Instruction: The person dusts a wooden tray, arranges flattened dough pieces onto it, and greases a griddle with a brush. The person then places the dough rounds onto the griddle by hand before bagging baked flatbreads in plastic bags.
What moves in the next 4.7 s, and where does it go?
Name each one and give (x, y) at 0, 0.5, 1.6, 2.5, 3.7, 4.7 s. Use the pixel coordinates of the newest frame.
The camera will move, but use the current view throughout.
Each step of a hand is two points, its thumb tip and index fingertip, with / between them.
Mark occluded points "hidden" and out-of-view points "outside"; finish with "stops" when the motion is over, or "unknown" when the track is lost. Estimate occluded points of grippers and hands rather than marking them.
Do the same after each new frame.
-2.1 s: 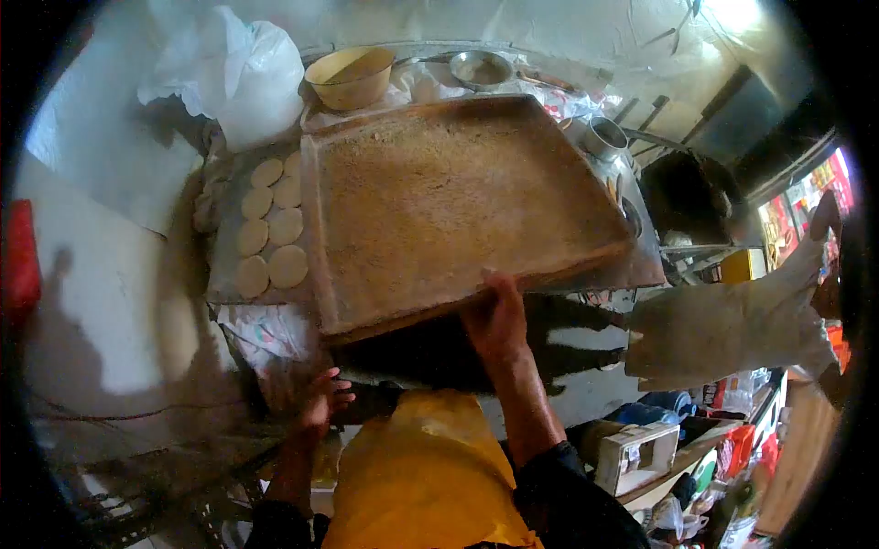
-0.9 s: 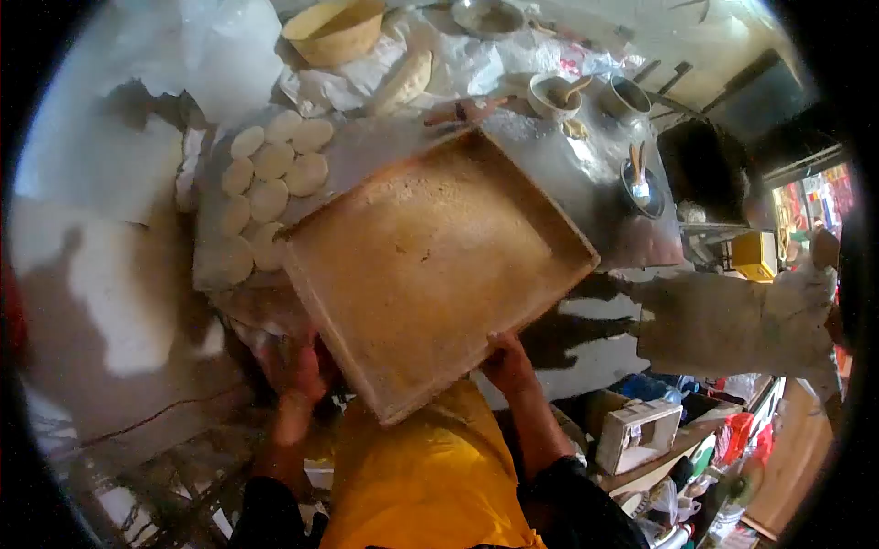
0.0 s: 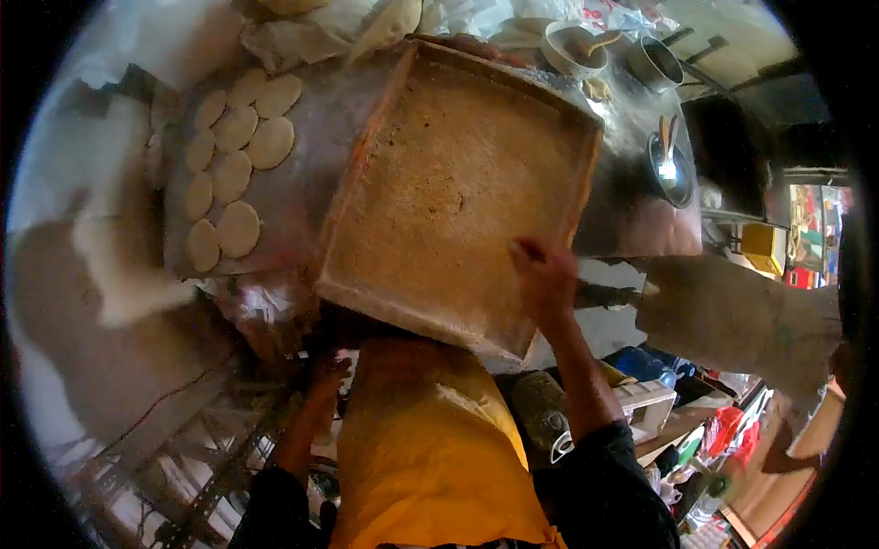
left hand: (347, 363)/(347, 358) (297, 342)/(302, 339) (301, 332)/(303, 329) (302, 330)/(302, 320) (299, 325)/(302, 321) (367, 470)/(365, 457)
right hand: (513, 247)/(517, 244) (441, 125)/(443, 122) (427, 126)/(428, 126) (413, 160)/(411, 157) (563, 214)/(566, 215) (528, 347)/(529, 346)

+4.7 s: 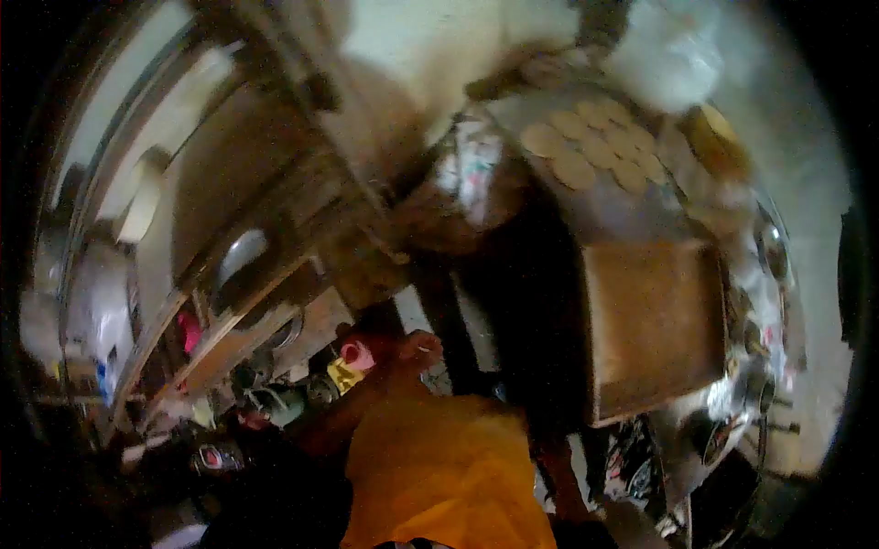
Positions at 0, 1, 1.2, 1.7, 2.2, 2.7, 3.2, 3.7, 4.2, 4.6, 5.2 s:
left hand: (428, 352)/(435, 345) (265, 268)/(265, 260) (264, 268)/(265, 261) (282, 300)/(291, 293) (601, 332)/(604, 333) (696, 243)/(693, 237) (705, 350)/(703, 357) (688, 369)/(683, 373) (687, 351)/(681, 333) (680, 369)/(670, 363) (605, 100)/(601, 108)
right hand: (542, 439)/(540, 440) (489, 502)/(492, 499) (473, 509)/(477, 501) (471, 494)/(473, 487) (514, 498)/(518, 494) (524, 518)/(530, 516) (517, 509)/(513, 509) (489, 489)/(486, 492) (595, 487)/(586, 479) (705, 394)/(705, 379) (642, 176)/(642, 181)

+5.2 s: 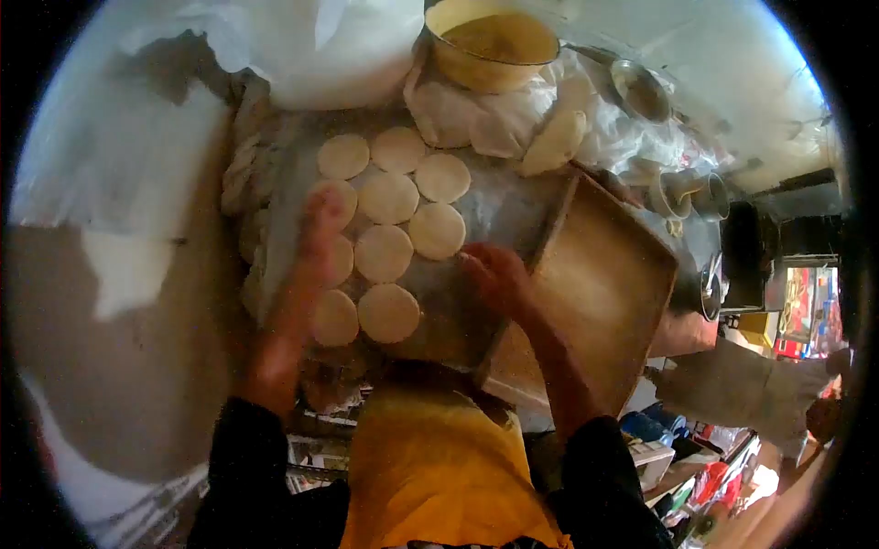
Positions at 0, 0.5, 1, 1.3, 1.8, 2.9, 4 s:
flat dough round: (343, 155) (347, 164) (337, 149) (453, 215) (593, 220) stops
flat dough round: (398, 150) (398, 150) (398, 150) (398, 150) (398, 150) (401, 156) (588, 310)
flat dough round: (442, 177) (441, 178) (461, 182) (573, 258) (602, 279) (624, 249) (624, 249)
flat dough round: (437, 231) (437, 231) (437, 231) (437, 231) (437, 231) (436, 235) (651, 272)
left hand: (328, 191)/(333, 188) (325, 151)/(322, 150) (328, 154)/(329, 144) (449, 181)/(454, 175) (626, 254)/(607, 213) (386, 132)/(381, 129) (619, 289)/(609, 276)
right hand: (465, 263)/(465, 253) (464, 166)/(473, 173) (478, 182)/(483, 177) (610, 251)/(577, 238) (653, 275)/(622, 255) (453, 206)/(461, 210) (652, 312)/(646, 293)

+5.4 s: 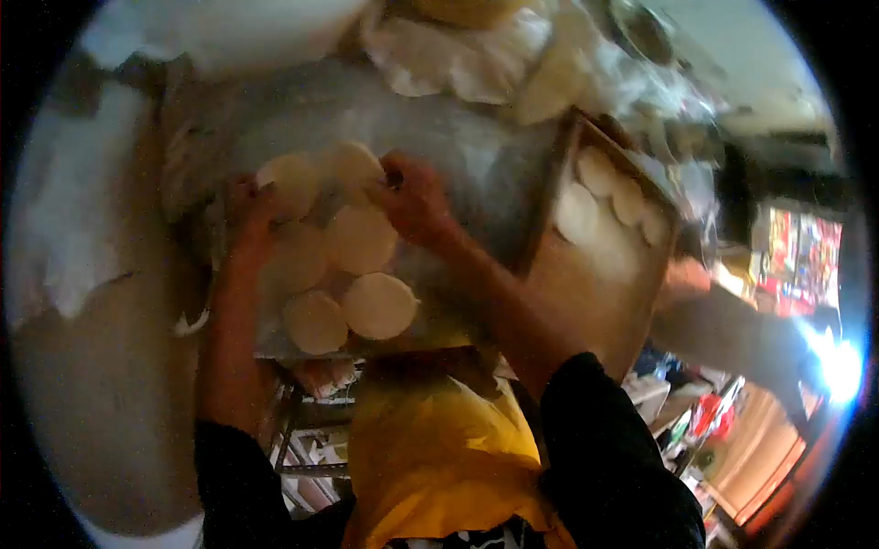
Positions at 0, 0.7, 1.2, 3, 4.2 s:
flat dough round: (287, 187) (602, 291) (650, 267) (599, 295) (599, 295)
flat dough round: (357, 172) (610, 242) stops
flat dough round: (298, 255) (298, 255) (298, 255) (591, 279) (509, 238)
flat dough round: (361, 237) (361, 237) (361, 237) (573, 336) (535, 288)
left hand: (269, 190)/(265, 185) (621, 272)/(623, 260) (568, 291)/(555, 269) (619, 337)/(604, 297) (296, 330)/(287, 322)
right hand: (375, 188)/(389, 177) (651, 298)/(633, 269) (647, 290)/(671, 276) (627, 335)/(598, 318) (385, 306)/(389, 292)

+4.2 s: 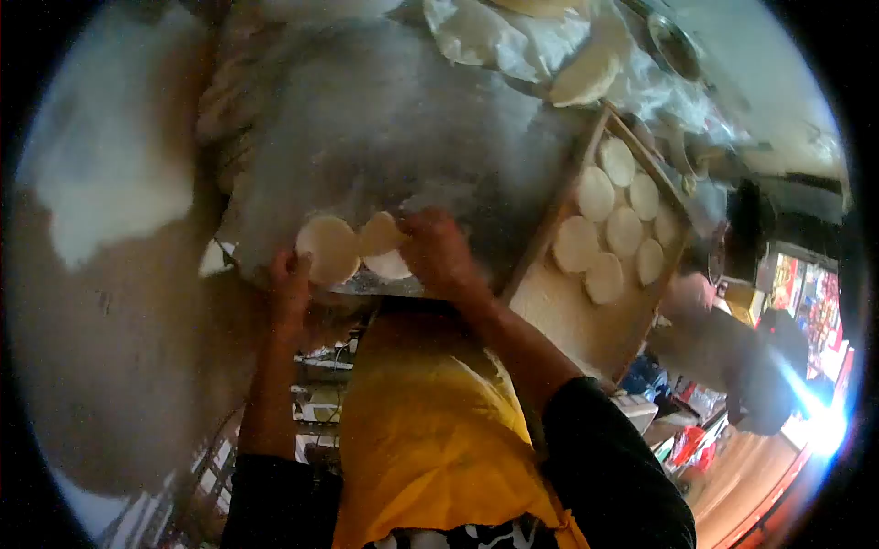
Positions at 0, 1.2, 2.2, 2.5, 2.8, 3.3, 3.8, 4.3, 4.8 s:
wooden tray: (602, 247) (602, 247) (536, 235) (548, 234) (548, 199) stops
flat dough round: (327, 250) (584, 332) (491, 275) (491, 275) (491, 275) (491, 275) hidden hidden hidden
flat dough round: (385, 239) (560, 312) (560, 312) (560, 312) (560, 312) (560, 312) hidden hidden hidden
steel oil bowl: (713, 258) (713, 258) (713, 258) (713, 258) (713, 258) (713, 258) (713, 257) (728, 285) (732, 334)
orange-handled brush: (713, 245) (713, 245) (713, 245) (713, 245) (713, 245) (713, 245) (713, 245) (730, 275) (749, 335)
dark brown-handled brush: (720, 238) (720, 238) (720, 238) (720, 238) (720, 238) (720, 238) (720, 238) (735, 274) (734, 334)
left hand: (306, 258)/(298, 251) (567, 363)/(588, 338) (528, 326)/(528, 283) (583, 345)/(589, 327) (616, 399)/(612, 394) (674, 368)/(666, 370) (709, 266)/(703, 261) (724, 282)/(722, 277) (737, 321)/(733, 315)
right hand: (403, 239)/(409, 228) (638, 367)/(660, 354) (575, 378)/(577, 359) (620, 394)/(612, 392) (573, 414)/(572, 405) (588, 445)/(583, 441) (681, 354)/(681, 346) (732, 309)/(723, 305) (756, 329)/(753, 321)

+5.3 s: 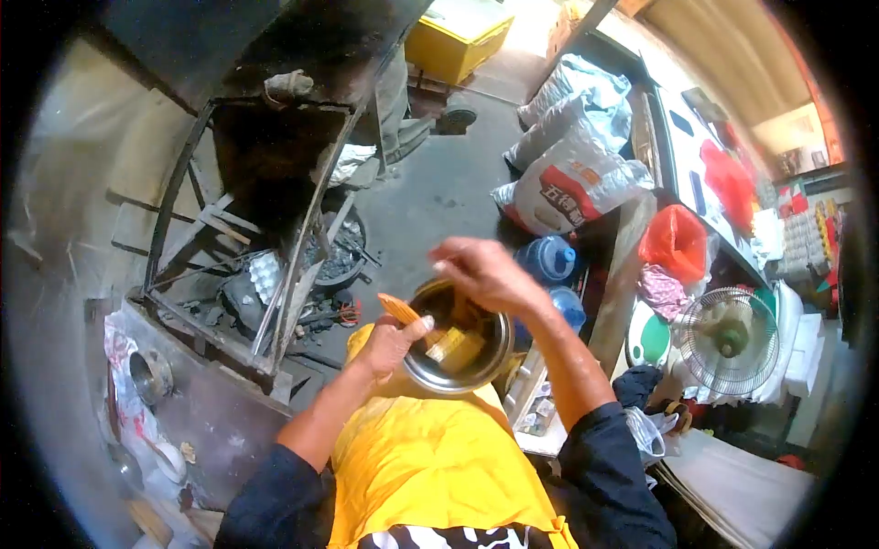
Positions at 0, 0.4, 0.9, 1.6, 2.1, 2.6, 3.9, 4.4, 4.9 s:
steel oil bowl: (453, 336) (445, 205) (448, 128) (519, 128) (532, 103) (505, 98) (344, 41) (339, 38) (336, 37)
orange-handled brush: (426, 329) (409, 204) (413, 129) (475, 133) (469, 106) (481, 113) (323, 61) stops
dark brown-handled brush: (466, 309) (474, 169) (468, 87) (479, 82) (504, 67) (526, 56) (349, 7) outside (337, 6)
left hand: (429, 323)/(428, 318) (410, 189)/(409, 197) (428, 123)/(425, 130) (499, 120)/(480, 120) (503, 97)/(494, 100) (480, 97)/(482, 107) (331, 49)/(332, 58) stops
right hand: (445, 267)/(436, 256) (500, 178)/(502, 167) (488, 88)/(488, 75) (503, 85)/(492, 74) (495, 87)/(489, 74) (533, 49)/(530, 43) (358, 2)/outside outside (345, 4)/(338, 0)

